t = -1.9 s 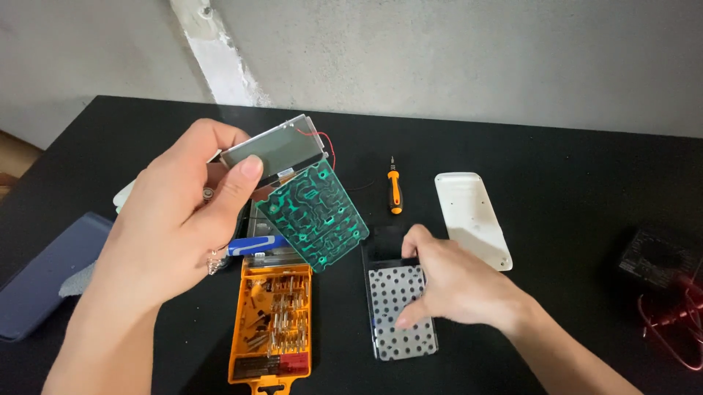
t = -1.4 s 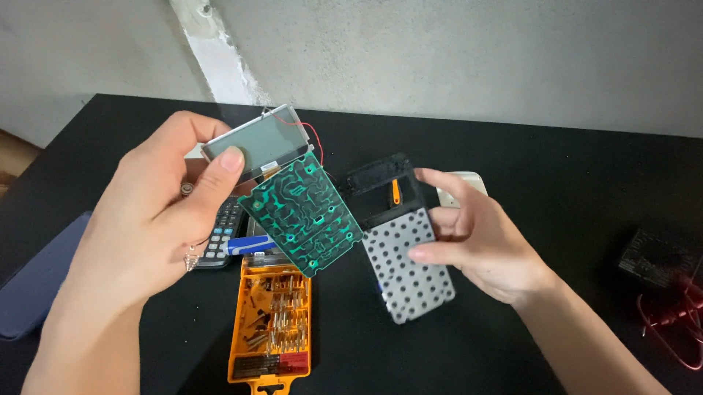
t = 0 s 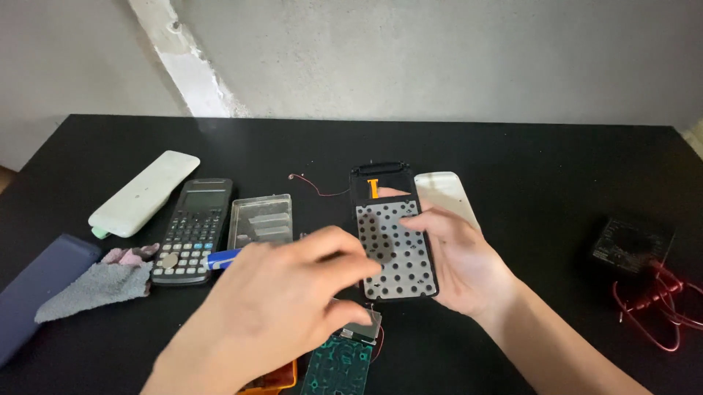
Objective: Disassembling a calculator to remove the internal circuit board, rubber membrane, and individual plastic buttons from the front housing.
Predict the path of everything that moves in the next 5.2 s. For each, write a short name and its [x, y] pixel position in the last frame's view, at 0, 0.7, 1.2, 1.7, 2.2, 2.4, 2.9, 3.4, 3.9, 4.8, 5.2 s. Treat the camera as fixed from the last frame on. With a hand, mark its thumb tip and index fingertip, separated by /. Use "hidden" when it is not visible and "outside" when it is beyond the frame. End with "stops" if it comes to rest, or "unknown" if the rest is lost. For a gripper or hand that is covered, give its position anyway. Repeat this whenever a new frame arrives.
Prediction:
black calculator front housing: [393, 232] [373, 254] [376, 250] [369, 262] [369, 255] [364, 259] [356, 264] [353, 256] [358, 254] [355, 255] [355, 249]
gray dotted rubber keypad membrane: [394, 249] [372, 227] [234, 212] [244, 226] stops
small cylindrical battery: hidden hidden [163, 206] [239, 260] [298, 302] [307, 306] [298, 306] [292, 297] [298, 313] [299, 316] [305, 308]
left hand: [367, 318]/[370, 276] [336, 230]/[330, 234] [218, 181]/[212, 190] [218, 197]/[202, 187] [351, 298]/[351, 288] [352, 306]/[342, 297] [343, 309]/[344, 265] [324, 300]/[337, 254] [342, 327]/[333, 251] [348, 329]/[322, 232] [345, 316]/[338, 238]
right hand: [402, 220]/[373, 207] [390, 223]/[342, 236] [400, 216]/[362, 212] [399, 224]/[358, 222] [381, 216]/[354, 205] [380, 222]/[356, 203] [385, 238]/[366, 235] [385, 240]/[376, 256] [386, 236]/[376, 237] [382, 237]/[364, 219] [385, 233]/[371, 222]

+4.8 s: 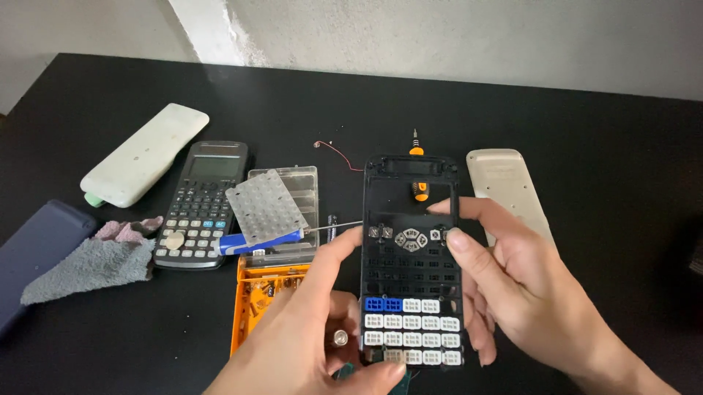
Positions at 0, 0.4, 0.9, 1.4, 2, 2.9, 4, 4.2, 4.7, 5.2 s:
black calculator front housing: [412, 261] [412, 253] [423, 237] [442, 216] [519, 160] [577, 134] [448, 218] [441, 215] [442, 220] [419, 243]
gray dotted rubber keypad membrane: [266, 208] [266, 208] [266, 208] [266, 208] [266, 208] [267, 198] [432, 242] [453, 251] [431, 202] [415, 272]
small cylindrical battery: [339, 338] [346, 326] [339, 312] [306, 274] [385, 290] [514, 315] hidden hidden hidden hidden
left hand: [406, 364]/[365, 223] [402, 345]/[385, 233] [390, 316]/[396, 295] [347, 309]/[367, 261] outside/[535, 389] [251, 219]/[243, 186] [442, 230]/[420, 162] [460, 235]/[442, 183] [414, 203]/[397, 127] [402, 203]/[359, 126]
right hand: [452, 242]/[423, 212] [455, 235]/[430, 215] [469, 225]/[448, 205] [506, 198]/[484, 186] [588, 153]/[558, 143] [658, 127]/[623, 119] [482, 202]/[454, 196] [483, 204]/[458, 195] [493, 199]/[463, 185] [475, 215]/[441, 205]

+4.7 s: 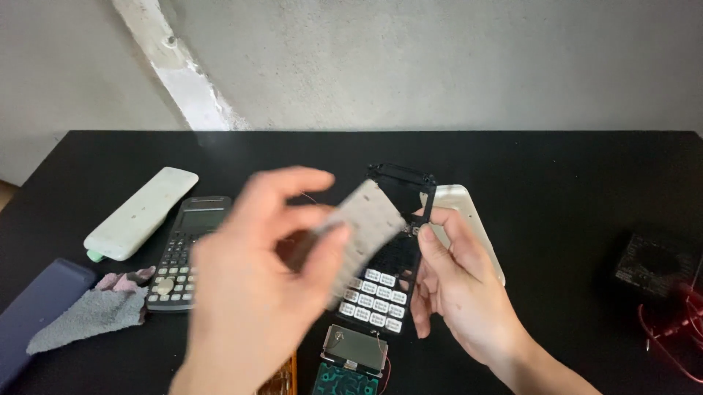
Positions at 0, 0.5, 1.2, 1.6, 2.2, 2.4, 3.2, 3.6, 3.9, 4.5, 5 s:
black calculator front housing: [387, 250] [368, 271] [360, 294] [358, 298] [360, 301] [375, 285] [366, 235] [340, 215] [333, 209] [336, 221] [431, 298]
gray dotted rubber keypad membrane: [357, 236] [367, 296] [361, 324] [359, 325] [363, 326] [383, 314] [364, 256] [306, 230] [287, 215] [289, 220] [409, 322]
left hand: [344, 238]/[327, 183] [334, 239]/[305, 182] [323, 272]/[328, 263] [327, 283]/[330, 271] [319, 263]/[321, 272] [309, 241]/[316, 237] [374, 295]/[383, 227] [299, 263]/[337, 190] [256, 253]/[334, 225] [261, 260]/[337, 262] outside/[440, 287]
right hand: [422, 230]/[403, 220] [406, 244]/[386, 238] [400, 269]/[378, 263] [394, 272]/[373, 265] [393, 267]/[374, 261] [412, 252]/[387, 245] [415, 244]/[402, 236] [454, 216]/[401, 227] [460, 211]/[403, 226] [464, 209]/[401, 227] [463, 222]/[426, 188]

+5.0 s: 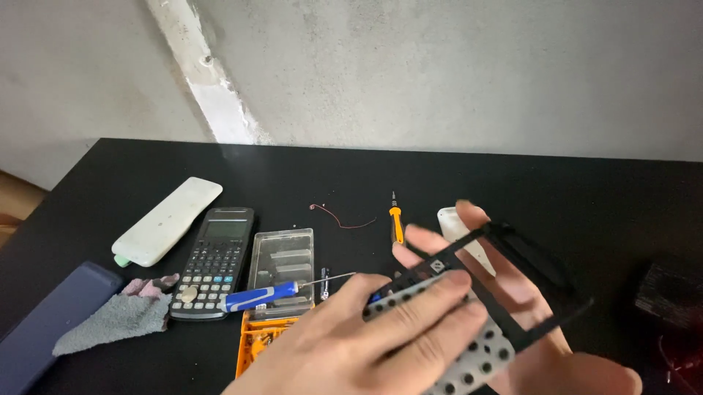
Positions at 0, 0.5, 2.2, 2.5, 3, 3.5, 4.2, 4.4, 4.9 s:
black calculator front housing: [467, 318] [480, 328] [436, 323] [427, 306] [393, 269] [378, 243] [375, 235] [380, 232] [404, 231]
gray dotted rubber keypad membrane: [445, 340] [463, 350] [430, 314] [417, 291] [382, 262] hidden hidden hidden hidden
left hand: outside/[481, 308] [474, 371]/[494, 329] [421, 286]/[421, 305] [380, 313]/[414, 260] [363, 299]/[397, 263] [349, 251]/[377, 228] [307, 236]/[361, 213] [307, 234]/[363, 210] [370, 260]/[402, 215]
right hand: [496, 245]/[457, 210] [603, 357]/[502, 245] [555, 306]/[438, 255] [515, 273]/[417, 242] [480, 217]/[359, 224] [402, 187]/[398, 196] [376, 186]/[385, 195] [382, 187]/[379, 188] [425, 184]/[410, 188]

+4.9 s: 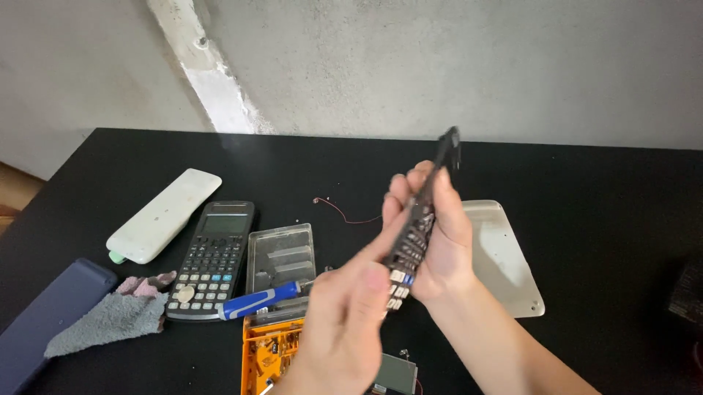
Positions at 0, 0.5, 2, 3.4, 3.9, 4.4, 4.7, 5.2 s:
black calculator front housing: [417, 228] [426, 246] [433, 271] [453, 349] outside outside stops
gray dotted rubber keypad membrane: hidden [432, 237] [426, 287] [435, 361] outside outside stops
left hand: [381, 266]/[416, 211] [450, 294]/[441, 236] [458, 377]/[445, 251] [426, 393]/[397, 299] outside [485, 346]/[515, 334] [501, 350]/[505, 347] outside
right hand: [441, 175]/[424, 180] [446, 207]/[404, 200] [434, 208]/[386, 226] [584, 152]/[542, 212] [506, 215]/[524, 304] [529, 225]/[427, 302] [552, 221]/[445, 278] [488, 367]/[484, 387]

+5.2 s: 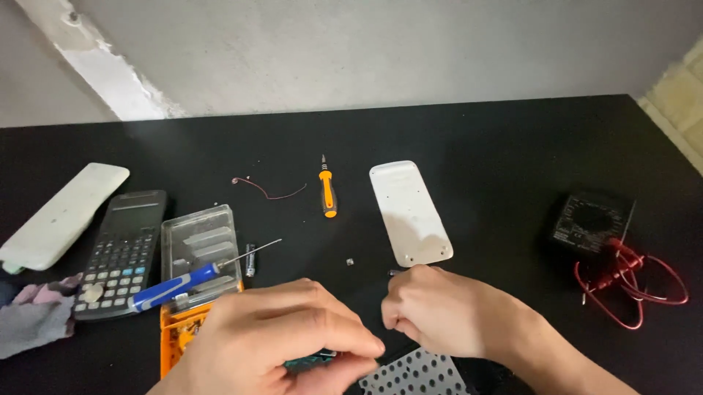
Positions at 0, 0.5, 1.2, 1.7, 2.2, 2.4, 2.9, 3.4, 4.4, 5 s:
black calculator front housing: [445, 375] [445, 375] [445, 375] [441, 378] [412, 340] [399, 338] stops
gray dotted rubber keypad membrane: [417, 380] [417, 380] [417, 380] [415, 394] [384, 346] [365, 363] [365, 363] [365, 363] [368, 318] [427, 207]
white plastic calculator button: [402, 324] [399, 319] [409, 319] [415, 354] [398, 308] [377, 293] [346, 292] [314, 290] [312, 318] [314, 284]
tiny silver calculator button: [349, 261] [349, 261] [349, 261] [340, 271] [323, 289] [327, 326] hidden hidden hidden hidden
left hand: [378, 353]/[377, 350] [369, 371]/[353, 378] [339, 305]/[349, 300] [337, 295]/[342, 297] [323, 298]/[336, 283] [336, 330]/[338, 310] [367, 349]/[379, 325] [314, 302]/[313, 294] [310, 322]/[309, 318] [305, 291]/[313, 284]
right hand: [402, 318]/[401, 337] [394, 331]/[381, 324] [408, 333]/[419, 335] [428, 364]/[422, 357] [396, 327]/[407, 313] [370, 308]/[379, 292] [375, 353]/[383, 349] [354, 378]/[338, 275] [387, 317]/[380, 315] [452, 204]/[444, 191]

